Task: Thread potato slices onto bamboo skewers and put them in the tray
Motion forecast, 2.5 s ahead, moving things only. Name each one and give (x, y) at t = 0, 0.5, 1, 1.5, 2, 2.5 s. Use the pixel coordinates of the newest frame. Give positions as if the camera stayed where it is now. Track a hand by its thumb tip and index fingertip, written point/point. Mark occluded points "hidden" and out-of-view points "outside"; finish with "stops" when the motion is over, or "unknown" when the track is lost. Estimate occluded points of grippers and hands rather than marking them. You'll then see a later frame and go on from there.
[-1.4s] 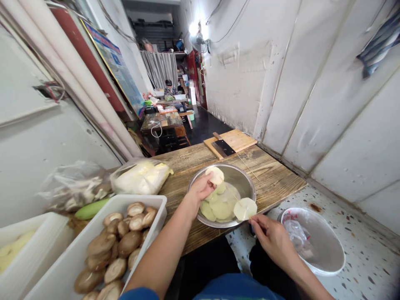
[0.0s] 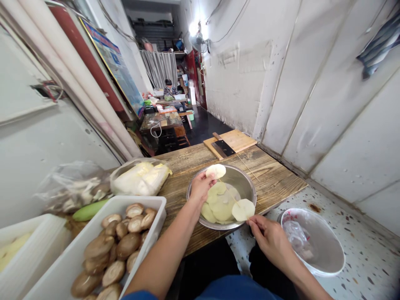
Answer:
left hand: (216, 174)/(214, 172) (218, 175)/(217, 172) (215, 170)/(214, 171) (215, 167)/(214, 169) (217, 165)/(216, 167) (218, 163)/(217, 167)
right hand: (249, 220)/(251, 233) (248, 218)/(246, 230) (248, 220)/(242, 221) (248, 223)/(243, 220) stops

